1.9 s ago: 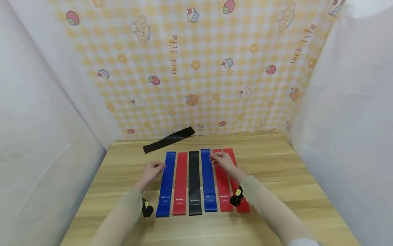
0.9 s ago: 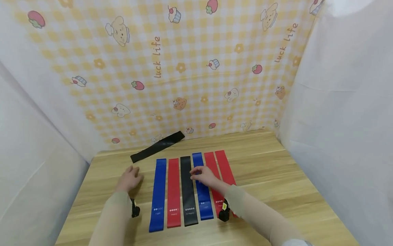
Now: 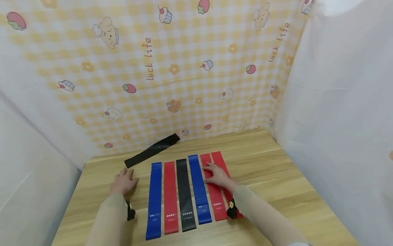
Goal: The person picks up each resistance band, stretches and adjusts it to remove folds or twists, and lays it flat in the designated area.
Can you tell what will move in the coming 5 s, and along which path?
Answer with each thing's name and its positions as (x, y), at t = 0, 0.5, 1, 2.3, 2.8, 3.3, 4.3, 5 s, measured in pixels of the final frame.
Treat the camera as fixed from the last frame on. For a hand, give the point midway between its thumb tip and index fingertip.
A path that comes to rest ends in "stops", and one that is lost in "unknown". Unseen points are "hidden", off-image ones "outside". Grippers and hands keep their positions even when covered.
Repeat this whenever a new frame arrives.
black resistance band: (153, 150) (153, 150) (153, 150) (158, 151) (166, 148) (177, 155) (186, 158) (186, 157)
left hand: (131, 175) (131, 172) (132, 168) (143, 148) (157, 153) (172, 179) (173, 175) (179, 178)
right hand: (201, 175) (201, 176) (201, 175) (162, 151) (165, 140) (172, 144) (184, 151) (182, 151)

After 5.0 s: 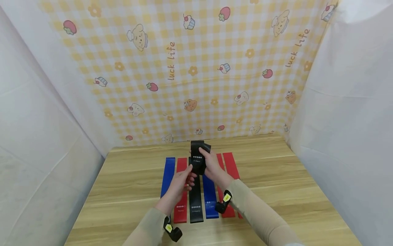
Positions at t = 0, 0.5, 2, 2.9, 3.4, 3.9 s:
black resistance band: (198, 154) (199, 154) (208, 170) (206, 171) stops
left hand: (192, 172) (191, 170) (186, 192) (179, 190) (174, 184) (178, 187)
right hand: (195, 147) (201, 147) (224, 144) (223, 148) (226, 152) (228, 149)

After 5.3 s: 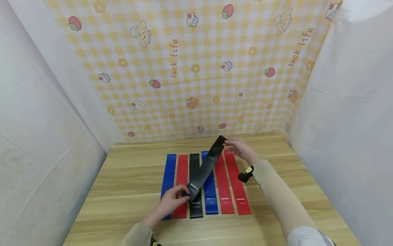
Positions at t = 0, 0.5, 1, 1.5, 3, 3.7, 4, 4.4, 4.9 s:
black resistance band: (206, 168) (206, 167) (207, 168) (210, 170) (226, 172) (236, 172) (238, 173) (241, 173) (243, 172)
left hand: (186, 197) (189, 199) (191, 199) (198, 202) (227, 207) (239, 208) (243, 208) (246, 208) (249, 207)
right hand: (224, 141) (223, 138) (222, 138) (222, 138) (230, 140) (237, 140) (240, 140) (242, 140) (244, 140)

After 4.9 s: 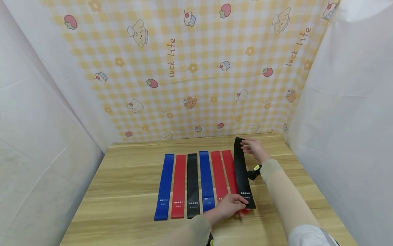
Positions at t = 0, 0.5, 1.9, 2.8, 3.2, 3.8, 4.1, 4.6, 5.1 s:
left hand: (246, 207) (252, 206) (257, 204) (258, 206) stops
right hand: (242, 140) (243, 139) (245, 141) (245, 143) (244, 145) (243, 146) (242, 147) (240, 148) unknown

